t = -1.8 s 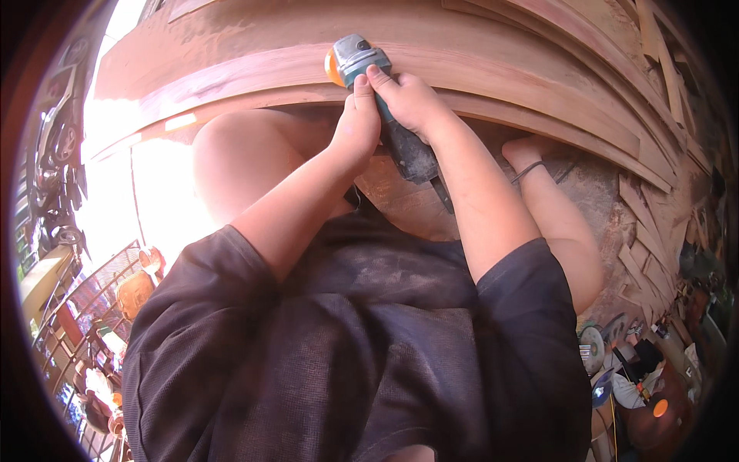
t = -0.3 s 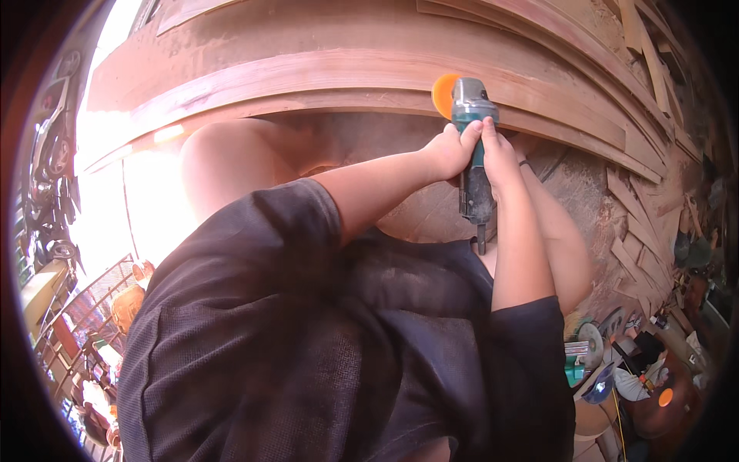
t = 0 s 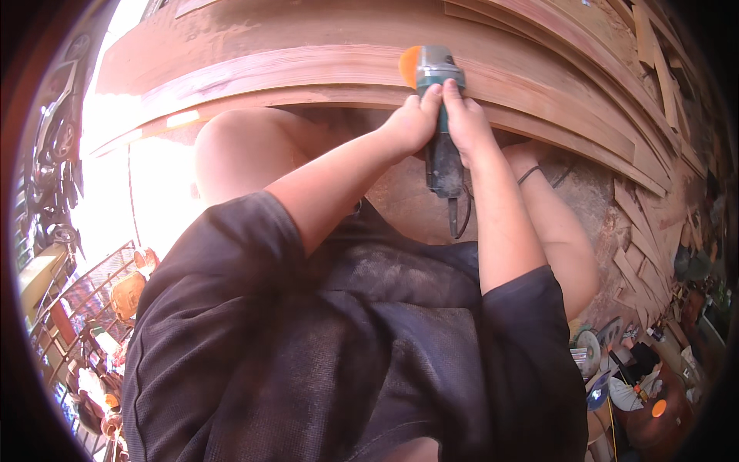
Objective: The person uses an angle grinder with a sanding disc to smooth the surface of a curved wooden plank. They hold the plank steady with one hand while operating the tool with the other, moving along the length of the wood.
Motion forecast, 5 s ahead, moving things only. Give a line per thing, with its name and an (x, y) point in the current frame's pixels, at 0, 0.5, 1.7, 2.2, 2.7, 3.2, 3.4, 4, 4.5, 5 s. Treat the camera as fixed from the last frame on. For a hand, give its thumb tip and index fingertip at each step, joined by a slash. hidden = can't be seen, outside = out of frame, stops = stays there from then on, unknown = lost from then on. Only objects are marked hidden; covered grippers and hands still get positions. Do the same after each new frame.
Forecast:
teal angle grinder with orange sanding disc: (441, 115) (446, 119) (542, 142) (509, 130) (564, 159) (524, 149) (518, 151) (556, 158) (546, 148) (545, 133)
left hand: (436, 86)/(420, 105) (436, 89)/(418, 107) (554, 116)/(525, 128) (516, 102)/(492, 115) (572, 138)/(544, 148) (535, 125)/(507, 136) (531, 131)/(505, 138) (569, 132)/(540, 139) (558, 122)/(537, 139) (555, 105)/(532, 118)
right hand: (448, 79)/(434, 98) (442, 81)/(438, 103) (559, 116)/(536, 125) (524, 100)/(504, 114) (579, 134)/(557, 143) (538, 122)/(519, 131) (530, 127)/(515, 139) (577, 133)/(553, 140) (557, 120)/(538, 132) (563, 105)/(541, 119)

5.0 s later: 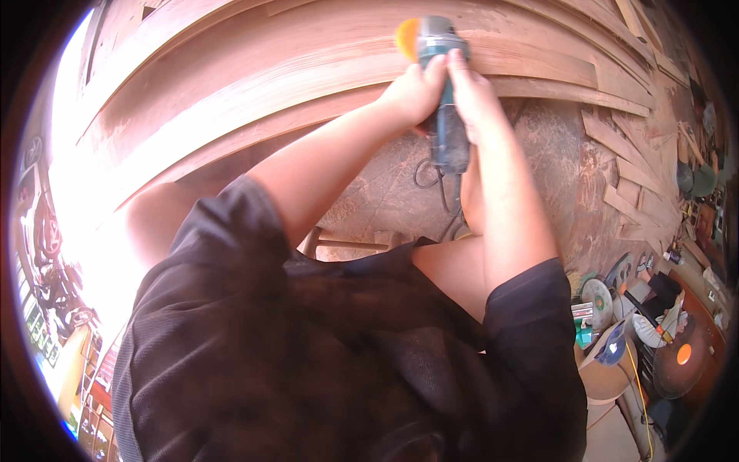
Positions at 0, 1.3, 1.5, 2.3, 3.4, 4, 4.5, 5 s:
teal angle grinder with orange sanding disc: (445, 92) (359, 108) (458, 97) (421, 126) (487, 122) (395, 116) (517, 112) (381, 109)
left hand: (439, 53)/(428, 77) (341, 79)/(354, 87) (451, 63)/(434, 82) (419, 102)/(405, 114) (492, 94)/(466, 113) (388, 84)/(382, 93) (528, 81)/(500, 105) (365, 77)/(376, 93)
right hand: (452, 49)/(441, 74) (347, 71)/(364, 90) (463, 57)/(448, 79) (420, 95)/(421, 114) (499, 88)/(482, 105) (391, 80)/(391, 96) (535, 79)/(514, 94) (373, 71)/(384, 90)

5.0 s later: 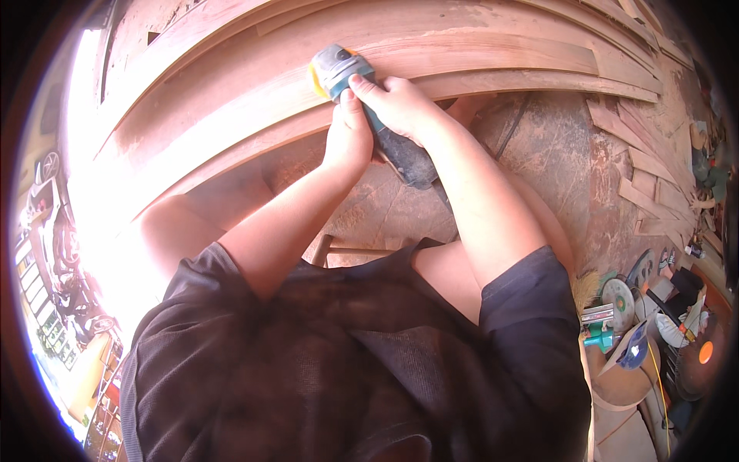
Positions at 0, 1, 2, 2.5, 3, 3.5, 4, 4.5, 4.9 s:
teal angle grinder with orange sanding disc: (372, 115) (318, 118) (360, 119) (484, 111) (391, 128) (457, 128) (525, 103) (536, 100) (417, 110)
long pinkish wooden plank: (316, 84) (316, 84) (316, 84) (316, 84) (316, 84) (316, 84) (333, 74) (217, 128) (211, 138)
left hand: (349, 86)/(368, 101) (287, 95)/(312, 101) (341, 92)/(351, 111) (481, 82)/(459, 105) (378, 103)/(381, 115) (450, 98)/(433, 115) (391, 86)/(392, 54) (221, 148)/(222, 121) (304, 134)/(297, 122)
right hand: (357, 79)/(375, 97) (296, 85)/(324, 103) (344, 85)/(364, 103) (493, 74)/(481, 96) (381, 93)/(392, 111) (456, 91)/(450, 110) (560, 78)/(524, 82) (597, 99)/(532, 69) (429, 62)/(412, 83)

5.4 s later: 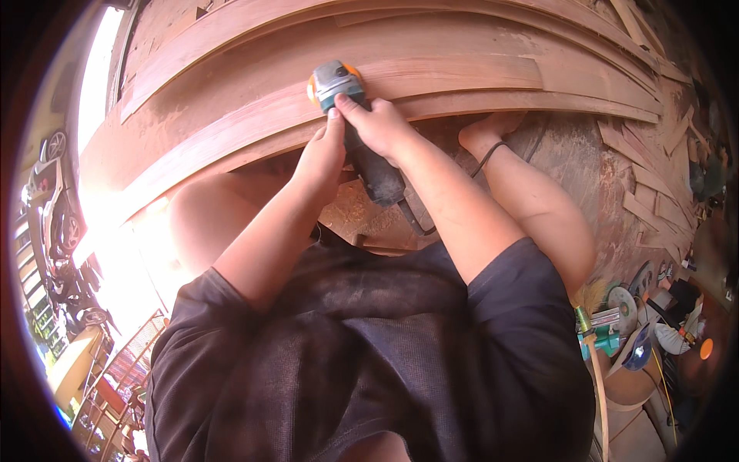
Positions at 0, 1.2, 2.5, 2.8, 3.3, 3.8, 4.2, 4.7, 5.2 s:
teal angle grinder with orange sanding disc: (360, 131) (416, 113) (493, 115) (368, 119) (497, 117) (383, 135) (479, 130) (416, 135) (484, 136)
left hand: (341, 107)/(352, 122) (405, 80)/(407, 97) (502, 83)/(488, 107) (347, 87)/(362, 102) (503, 90)/(488, 110) (365, 110)/(375, 121) (480, 104)/(472, 122) (410, 104)/(410, 125) (488, 110)/(476, 128)
right hand: (340, 95)/(351, 115) (404, 75)/(410, 101) (509, 81)/(487, 98) (349, 78)/(367, 104) (506, 81)/(487, 103) (369, 97)/(381, 117) (486, 93)/(471, 115) (415, 95)/(411, 118) (493, 101)/(479, 122)

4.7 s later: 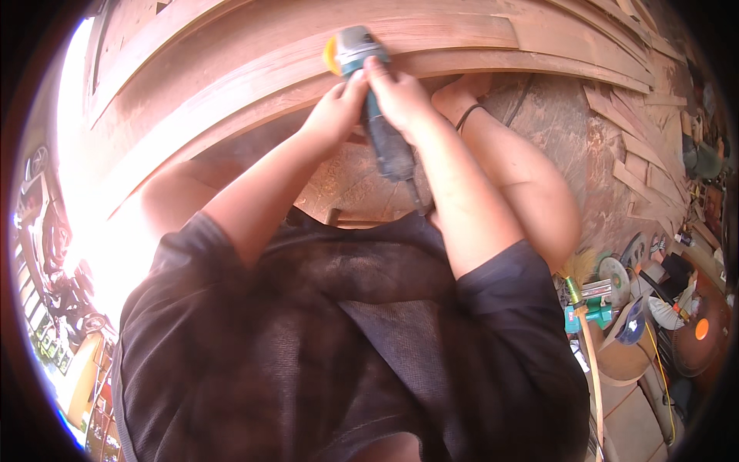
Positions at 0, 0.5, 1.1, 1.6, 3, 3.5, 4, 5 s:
teal angle grinder with orange sanding disc: (374, 102) (450, 97) (310, 114) (452, 91) (295, 115) (490, 79) (308, 90) (333, 87)
left hand: (363, 70)/(369, 92) (450, 69)/(442, 90) (283, 92)/(308, 100) (456, 59)/(444, 82) (263, 96)/(290, 102) (500, 51)/(483, 77) (280, 66)/(306, 80) (309, 68)/(332, 80)
right hand: (368, 60)/(370, 85) (457, 59)/(446, 84) (279, 83)/(314, 95) (465, 52)/(448, 75) (258, 84)/(303, 91) (504, 45)/(485, 71) (276, 56)/(310, 77) (306, 51)/(338, 74)

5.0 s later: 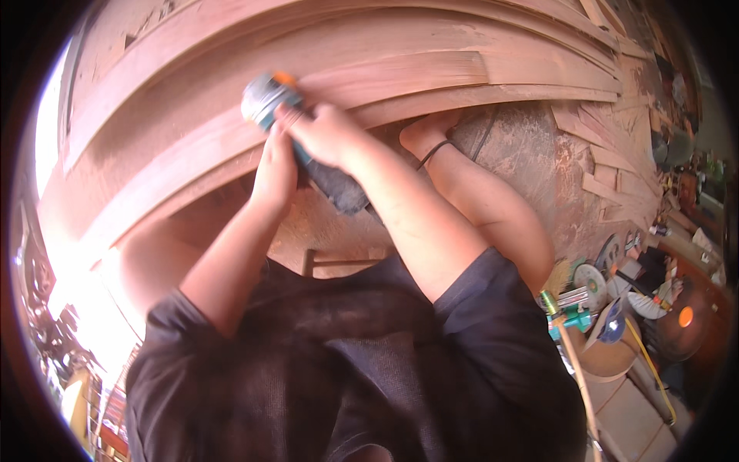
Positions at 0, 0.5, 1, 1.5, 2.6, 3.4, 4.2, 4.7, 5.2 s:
teal angle grinder with orange sanding disc: (303, 143) (445, 109) (422, 106) (485, 101) (485, 121) (487, 121) (486, 109) (367, 120) (490, 100)
left hand: (279, 125)/(302, 132) (447, 81)/(432, 96) (414, 79)/(404, 97) (494, 72)/(468, 89) (494, 94)/(467, 116) (492, 93)/(465, 110) (494, 81)/(471, 95) (352, 92)/(362, 100) (502, 71)/(477, 86)
right hand: (274, 110)/(307, 126) (455, 71)/(440, 98) (423, 68)/(415, 93) (498, 66)/(478, 87) (504, 89)/(479, 106) (507, 89)/(483, 106) (505, 74)/(481, 93) (358, 80)/(372, 96) (505, 66)/(485, 85)

